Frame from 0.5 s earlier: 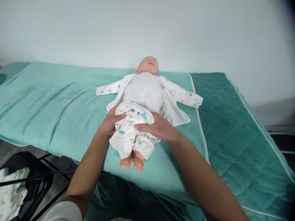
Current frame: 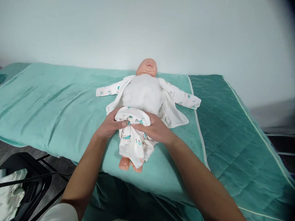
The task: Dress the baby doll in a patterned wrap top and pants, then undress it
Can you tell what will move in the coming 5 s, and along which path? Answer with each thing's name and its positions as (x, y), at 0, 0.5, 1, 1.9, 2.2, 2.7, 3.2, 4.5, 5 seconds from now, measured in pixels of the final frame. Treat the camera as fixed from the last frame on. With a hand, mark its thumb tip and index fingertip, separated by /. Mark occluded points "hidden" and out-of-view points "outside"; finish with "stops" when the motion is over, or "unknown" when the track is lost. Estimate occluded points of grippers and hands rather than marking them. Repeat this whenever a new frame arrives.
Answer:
white patterned baby pants: (135, 134) (133, 152) (138, 166) (136, 159) (127, 148) (130, 146) (130, 146) (137, 138) (139, 133)
left hand: (129, 124)/(131, 113) (126, 149)/(125, 140) (127, 179)/(125, 171) (121, 161)/(115, 152) (114, 137)/(111, 131) (113, 140)/(111, 145) (117, 144)/(114, 144) (120, 125)/(122, 119) (120, 104)/(117, 107)
right hand: (131, 124)/(126, 114) (132, 139)/(136, 138) (132, 146)/(136, 143) (131, 145)/(137, 146) (132, 141)/(136, 142) (133, 130)/(135, 131) (135, 131)/(133, 128) (144, 114)/(145, 113) (151, 109)/(150, 111)

